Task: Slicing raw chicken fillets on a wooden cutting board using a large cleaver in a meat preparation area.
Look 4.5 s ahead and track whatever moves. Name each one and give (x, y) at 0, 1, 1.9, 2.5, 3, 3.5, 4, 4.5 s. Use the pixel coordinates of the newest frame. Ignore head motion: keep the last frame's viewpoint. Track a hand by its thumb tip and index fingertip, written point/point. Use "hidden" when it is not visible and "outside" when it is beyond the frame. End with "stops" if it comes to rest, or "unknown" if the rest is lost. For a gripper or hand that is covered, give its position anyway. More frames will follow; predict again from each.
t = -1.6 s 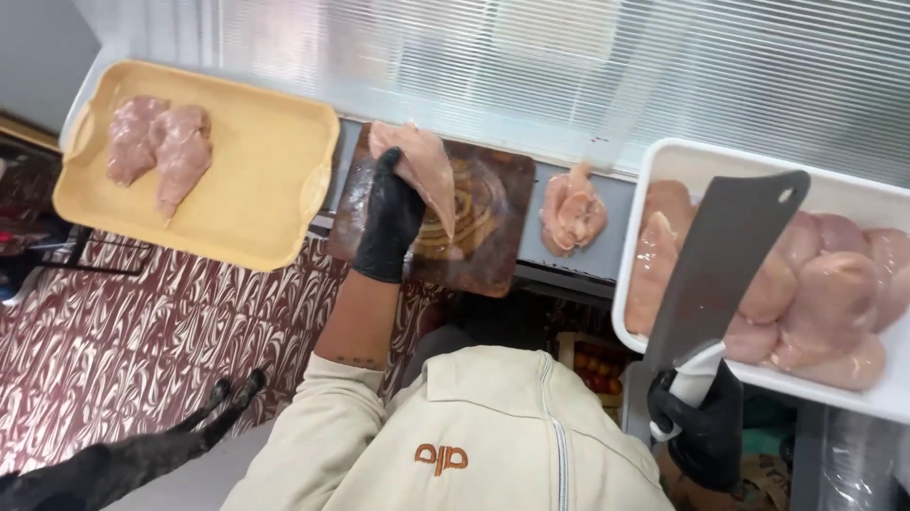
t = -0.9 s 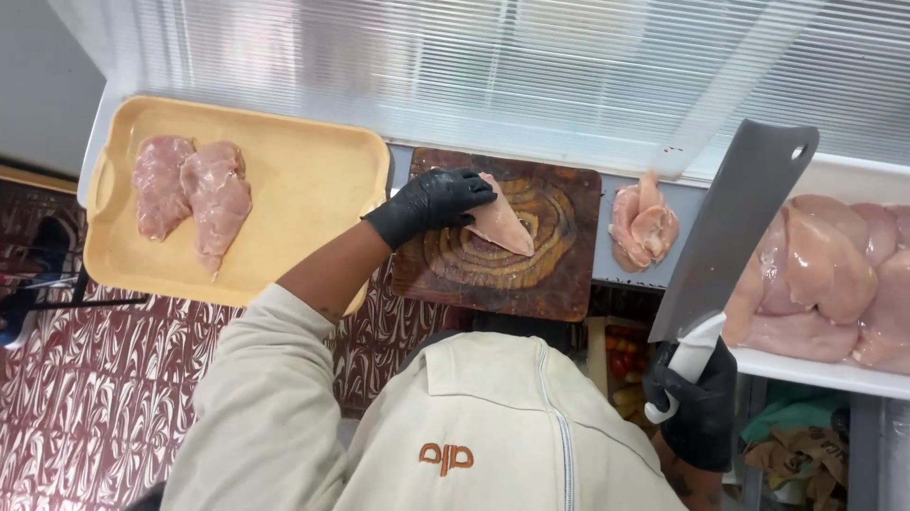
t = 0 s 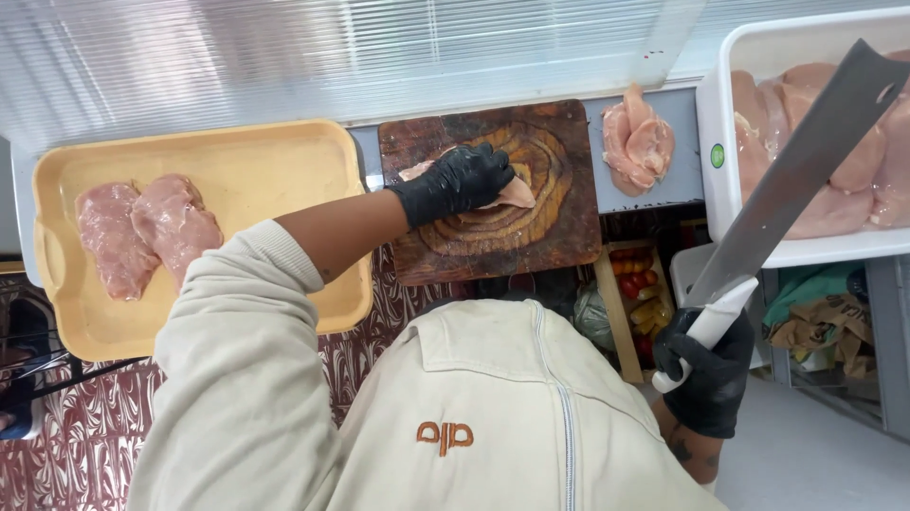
large cleaver with white handle: (782, 199) (797, 212) (791, 223) (612, 230) (562, 184) (566, 258) (598, 240) (556, 202)
left hand: (495, 190)/(501, 179) (526, 139)/(501, 155) (488, 130)/(465, 129) (518, 174)/(514, 166) (514, 176)/(512, 159) (510, 192)/(519, 135) (520, 195)/(510, 182) (513, 195)/(507, 176)
right hand: (673, 338)/(697, 323) (678, 345)/(707, 330) (689, 341)/(707, 325) (620, 309)/(646, 259) (564, 256)/(588, 212) (588, 329)/(598, 274) (607, 310)/(631, 266) (554, 276)/(575, 233)

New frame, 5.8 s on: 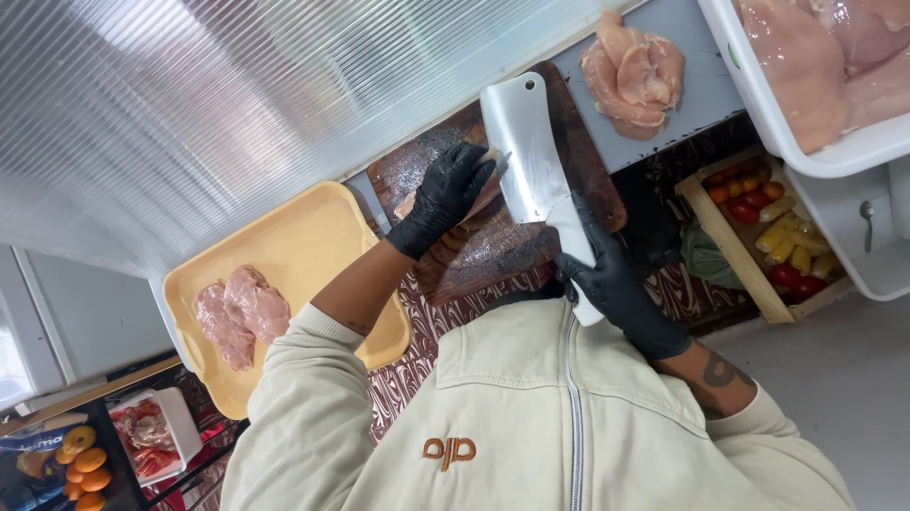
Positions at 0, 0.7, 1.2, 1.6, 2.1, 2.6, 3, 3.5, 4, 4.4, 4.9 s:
large cleaver with white handle: (530, 173) (566, 249) (603, 230) (557, 217) (516, 176) (533, 235) (578, 210) (570, 218) (523, 207) (511, 215) (512, 231)
raw chicken breast fillet: (452, 192) (462, 187) (476, 183) (473, 184) (471, 194) (451, 197) (467, 195) (478, 195) (460, 203) (452, 207) (449, 208)
left hand: (494, 167)/(491, 154) (464, 135)/(466, 135) (474, 178)/(464, 168) (473, 174)/(462, 149) (504, 177)/(496, 164) (459, 167)/(450, 153) (471, 199)/(457, 158) (485, 200)/(475, 182) (468, 188)/(456, 166) (455, 186)/(444, 166) (456, 187)/(445, 166)
right hand: (550, 252)/(561, 202) (622, 328)/(615, 262) (662, 319)/(669, 247) (597, 299)/(603, 243) (549, 257)/(554, 205) (580, 314)/(575, 251) (620, 310)/(625, 244) (605, 310)/(608, 260) (552, 289)/(556, 247) (550, 302)/(553, 254) (548, 304)/(546, 248)

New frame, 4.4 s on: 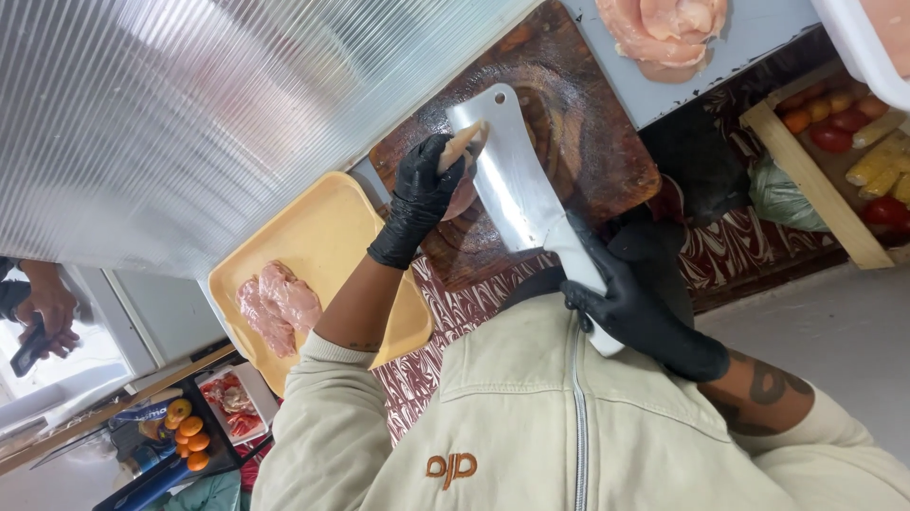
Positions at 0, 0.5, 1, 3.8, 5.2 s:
large cleaver with white handle: (515, 192) (517, 209) (519, 208) outside outside
raw chicken breast fillet: (461, 182) (456, 184) (452, 184) (431, 123) (472, 162)
left hand: (461, 158)/(445, 139) (460, 161)/(445, 139) (452, 143)/(437, 130) (407, 95)/(405, 108) (573, 130)/(526, 78)
right hand: (564, 286)/(567, 231) (563, 288)/(558, 225) (549, 286)/(544, 220) outside outside

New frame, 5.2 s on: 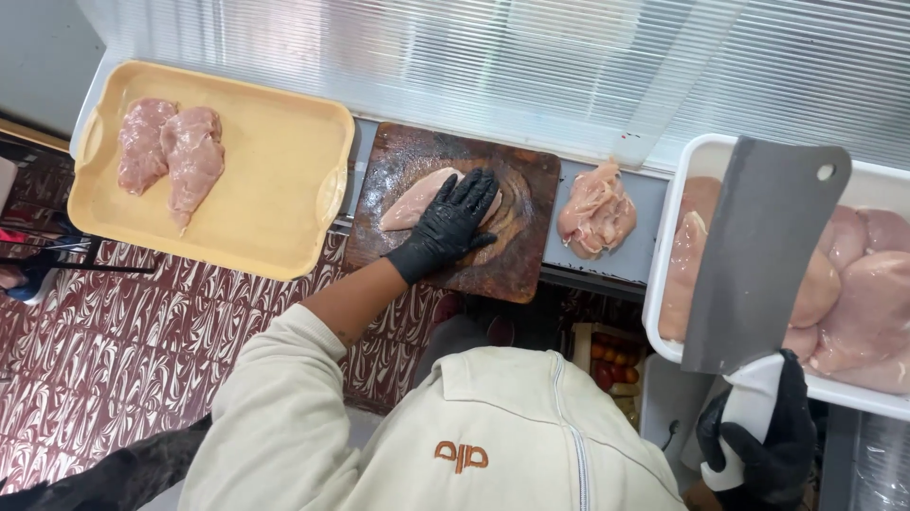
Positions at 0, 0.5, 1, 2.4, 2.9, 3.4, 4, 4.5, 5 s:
large cleaver with white handle: (758, 284) (717, 277) (676, 271) (572, 237) (562, 266) (549, 256) (518, 231) (515, 244) (508, 217)
raw chicken breast fillet: (431, 199) (436, 197) (438, 200) (452, 197) (450, 205) (462, 202) (454, 202) (450, 208) (442, 206)
left hand: (499, 237)/(501, 186) (498, 199)/(493, 184) (509, 247)/(505, 187) (442, 254)/(428, 196) (488, 233)/(490, 178) (472, 262)/(493, 207) (460, 260)/(489, 207) (462, 262)/(484, 209) (463, 261)/(484, 217)

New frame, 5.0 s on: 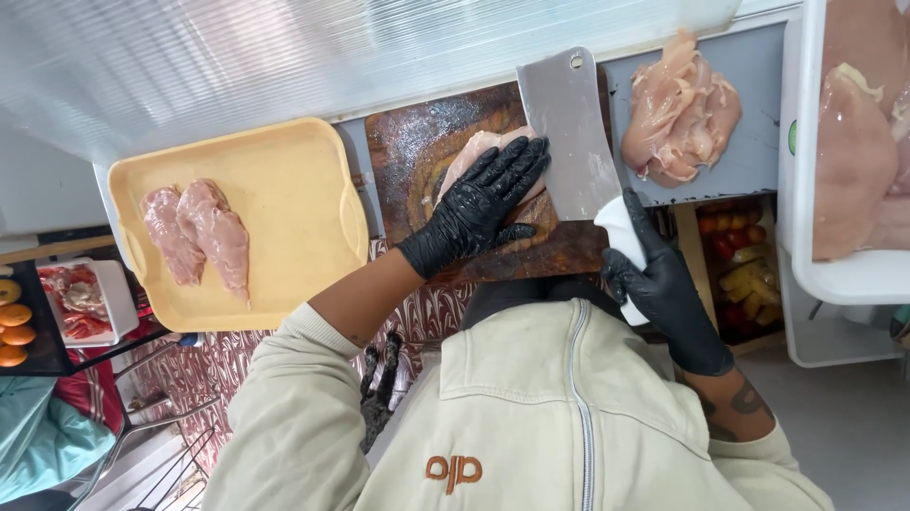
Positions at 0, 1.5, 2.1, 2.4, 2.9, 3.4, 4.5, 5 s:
large cleaver with white handle: (576, 163) (654, 224) (564, 173) (559, 161) (567, 181) (595, 238) (647, 220) (562, 185)
raw chicken breast fillet: (486, 173) (507, 191) (497, 179) (486, 179) (484, 186) (499, 177) (499, 171) (488, 176)
left hand: (536, 228)/(543, 166) (529, 146)/(508, 159) (518, 173)/(523, 143) (543, 185)/(503, 133) (538, 178)/(500, 134) (538, 166)/(500, 123) (511, 127)/(508, 109) (489, 158)/(484, 151)
right hand: (609, 253)/(625, 198) (693, 328)/(720, 257) (605, 265)/(615, 208) (597, 245)/(613, 190) (609, 269)/(623, 212) (655, 321)/(662, 253) (704, 339)/(726, 265) (602, 278)/(615, 226)

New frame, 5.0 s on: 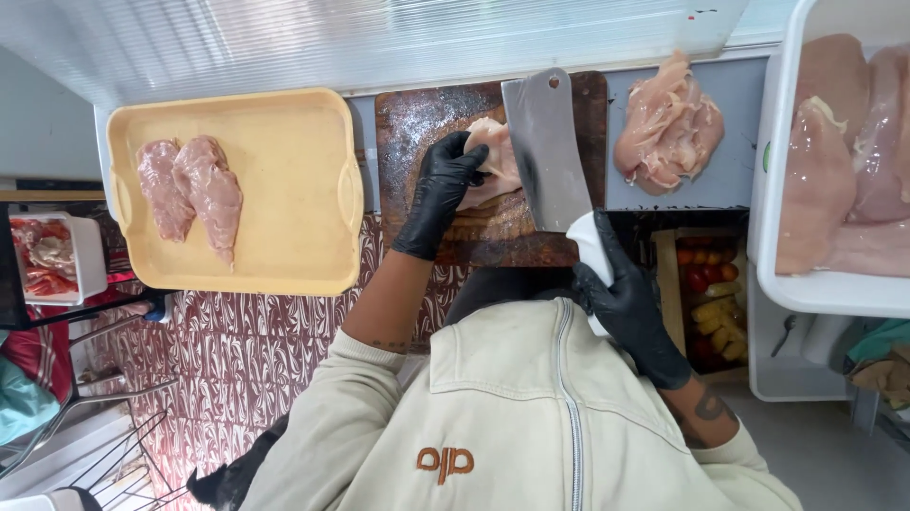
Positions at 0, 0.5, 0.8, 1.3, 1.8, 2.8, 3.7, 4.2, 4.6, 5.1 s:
large cleaver with white handle: (555, 175) (540, 168) (543, 171) (561, 230) (654, 252) (527, 163) (543, 209) (611, 281) (647, 249) (528, 178)
left hand: (490, 144)/(485, 138) (487, 134)/(487, 110) (524, 161)/(502, 111) (526, 156)/(501, 105) (522, 182)/(518, 128) (467, 130)/(473, 133) (528, 163)/(500, 106) (503, 146)/(491, 96) (510, 151)/(514, 120) (418, 143)/(432, 138)
right hand: (582, 266)/(599, 219) (559, 246)/(577, 200) (564, 253)/(587, 201) (606, 310)/(619, 250) (704, 360)/(720, 288) (542, 249)/(561, 205) (574, 285)/(589, 229) (682, 362)/(674, 294) (702, 361)/(720, 283) (550, 263)/(567, 213)

